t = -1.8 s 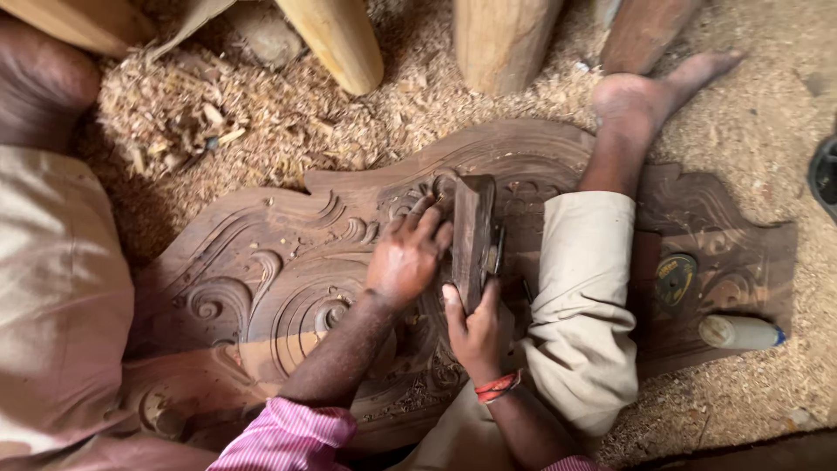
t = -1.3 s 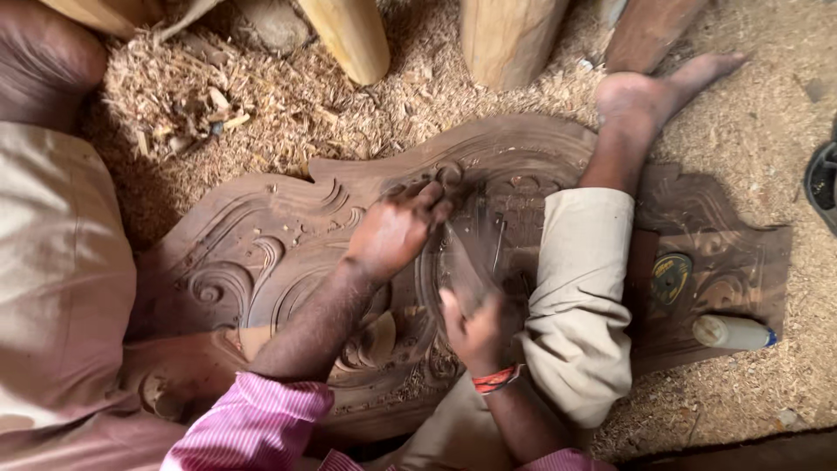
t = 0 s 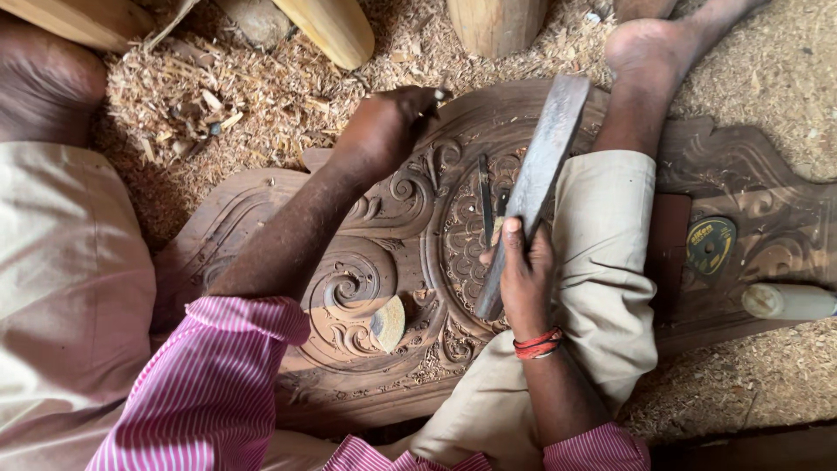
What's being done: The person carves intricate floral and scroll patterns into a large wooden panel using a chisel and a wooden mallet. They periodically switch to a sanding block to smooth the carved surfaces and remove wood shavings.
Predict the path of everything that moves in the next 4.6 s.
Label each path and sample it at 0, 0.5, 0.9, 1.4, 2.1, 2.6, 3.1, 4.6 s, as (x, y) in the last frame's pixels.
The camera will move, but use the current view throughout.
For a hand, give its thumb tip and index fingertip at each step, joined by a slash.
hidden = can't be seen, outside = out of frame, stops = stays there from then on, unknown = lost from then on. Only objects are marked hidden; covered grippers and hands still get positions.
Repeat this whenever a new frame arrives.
dark wooden bar mallet: (534, 194) (518, 194) (582, 124) (507, 110) (531, 113) (494, 106) (500, 112) (520, 145)
thin metal carving chisel: (426, 115) (441, 109) (443, 101) (448, 98) (437, 103) (433, 98) (426, 101) (357, 162)
left hand: (437, 111)/(437, 110) (446, 120)/(442, 109) (443, 115)/(442, 111) (436, 114)/(435, 119) (438, 124)/(431, 116) (423, 117)/(426, 114) (423, 123)/(415, 118) (378, 153)/(363, 152)
right hand: (513, 222)/(503, 227) (492, 240)/(501, 220) (536, 179)/(573, 142) (521, 163)/(555, 95) (519, 165)/(553, 95) (517, 177)/(537, 99) (502, 168)/(517, 88) (502, 224)/(537, 170)

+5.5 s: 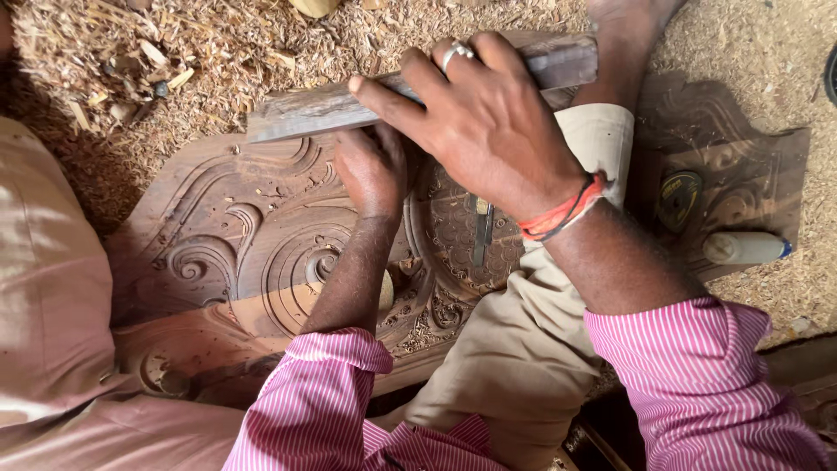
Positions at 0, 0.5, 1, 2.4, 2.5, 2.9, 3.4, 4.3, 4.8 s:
dark wooden bar mallet: (421, 89) (358, 92) (436, 75) (473, 217) (470, 215) (464, 214) (461, 215) (505, 146) (505, 146)
thin metal carving chisel: hidden hidden hidden (302, 287) (302, 300) (286, 327) (304, 320) (263, 301) (316, 241)
pale wedge-shaped sanding block: (385, 290) (385, 290) (385, 290) (385, 290) (385, 290) (385, 290) (385, 290) (392, 301) (420, 125)
left hand: (380, 121)/(363, 125) (381, 114)/(365, 107) (378, 98)/(363, 87) (316, 295)/(311, 273) (317, 311)/(315, 289) (304, 329)/(308, 313) (315, 319)/(305, 312) (267, 287)/(263, 273) (327, 260)/(302, 252)
right hand: (412, 105)/(354, 77) (431, 89)/(356, 69) (444, 83)/(387, 36) (449, 243)/(459, 232) (447, 242)/(459, 231) (441, 244)/(454, 230) (443, 241)/(456, 230) (405, 279)/(422, 269) (416, 129)/(417, 98)

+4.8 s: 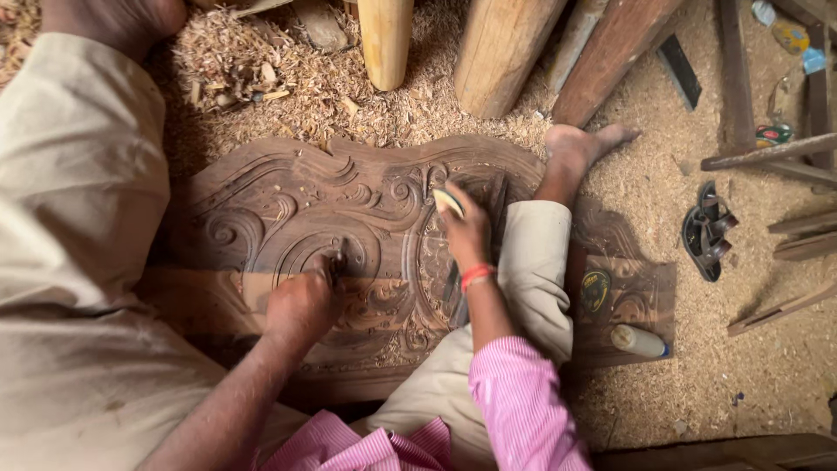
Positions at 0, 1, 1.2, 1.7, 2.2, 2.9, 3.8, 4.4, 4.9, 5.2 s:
thin metal carving chisel: (339, 262) (356, 271) stops
pale wedge-shaped sanding block: (449, 203) (433, 168) (434, 170) (441, 174) (443, 166) (445, 186) (437, 176) (434, 191) (435, 201) (435, 205)
left hand: (339, 281)/(318, 269) (400, 196)/(383, 150) (399, 202)/(383, 153) (401, 196)/(386, 154) (395, 197)/(384, 159) (390, 205)/(383, 169) (388, 198)/(379, 162) stops
right hand: (441, 206)/(448, 186) (435, 179)/(437, 164) (433, 184)/(438, 171) (437, 176)/(441, 161) (438, 174)/(446, 163) (434, 193)/(442, 185) (424, 180)/(428, 172) (426, 188)/(433, 190) (429, 195)/(434, 199) (430, 200)/(436, 204)

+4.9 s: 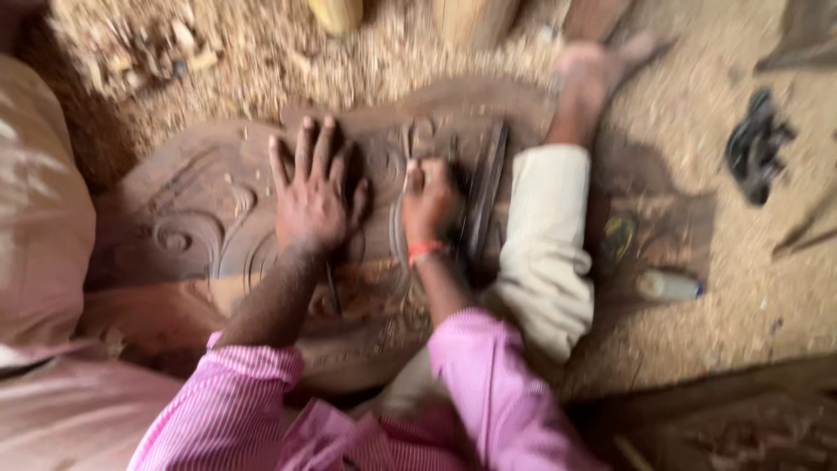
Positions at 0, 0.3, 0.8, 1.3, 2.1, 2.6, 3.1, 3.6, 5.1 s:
pale wedge-shaped sanding block: (420, 175) (421, 179) (429, 153) (401, 226) (436, 188) (415, 138) (407, 155) (405, 147) (444, 173)
left hand: (362, 181)/(346, 140) (364, 187)/(347, 142) (365, 186)/(347, 142) (362, 182)/(343, 141) (347, 229)/(317, 180) (347, 219)/(319, 173) stops
right hand: (413, 167)/(420, 170) (416, 172)/(424, 175) (423, 147)/(431, 151) (391, 224)/(399, 224) (431, 193)/(436, 173) (406, 143)/(412, 123) (399, 140)/(394, 132) (402, 148)/(397, 140) (436, 170)/(442, 166)

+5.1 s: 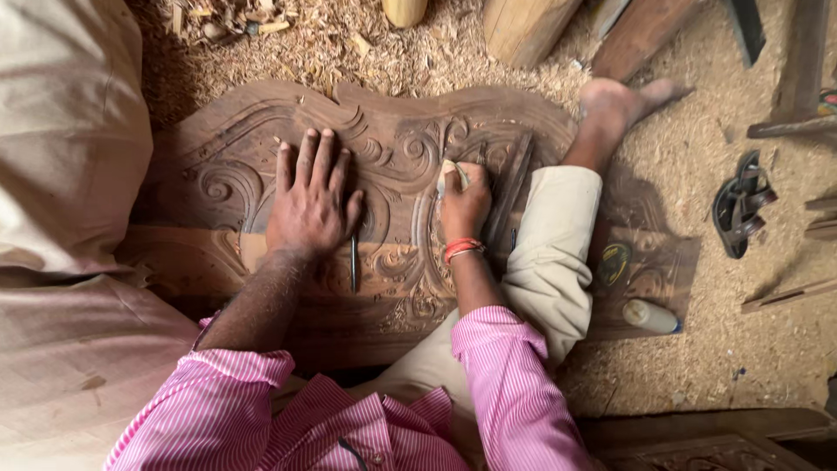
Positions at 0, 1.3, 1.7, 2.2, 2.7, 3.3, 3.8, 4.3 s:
pale wedge-shaped sanding block: (452, 177) (413, 191) (404, 188) (403, 181) (426, 190) (447, 170) (448, 142) (460, 134)
right hand: (446, 172)/(452, 170) (412, 189)/(419, 184) (405, 183)/(413, 177) (405, 181)/(412, 175) (420, 178)/(427, 172) (442, 163)/(453, 153) (443, 138)/(452, 136) (461, 118)/(466, 126)

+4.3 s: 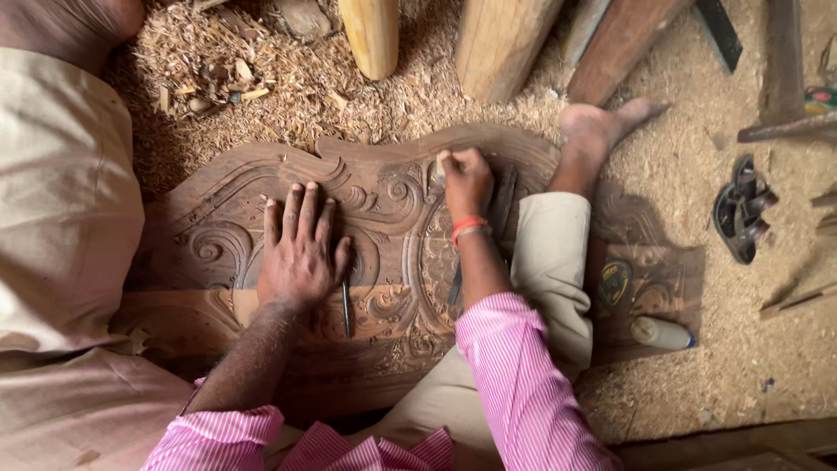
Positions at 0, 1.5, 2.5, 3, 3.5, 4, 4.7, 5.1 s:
dark wooden bar mallet: (501, 229) (501, 229) (501, 229) (480, 239) (540, 214) (583, 202) (543, 162) (553, 169)
thin metal carving chisel: (345, 307) (345, 307) (334, 285) (334, 257) (481, 140) (481, 146) (490, 132) (480, 123)
pale wedge-shaped sanding block: (443, 169) (444, 184) (377, 290) (340, 299) stops
left hand: (347, 237)/(327, 194) (343, 233)/(323, 190) (341, 298)/(295, 288) (325, 253)/(319, 256) (452, 143)/(447, 142) (450, 139)/(460, 141) (442, 128)/(455, 130) (435, 128)/(449, 123)
right hand: (443, 154)/(449, 161) (446, 160)/(454, 172) (381, 271)/(383, 276) (447, 245)/(489, 232) (514, 227)/(507, 212) (534, 212)/(541, 207) (507, 187)/(544, 161) (515, 189)/(546, 160)

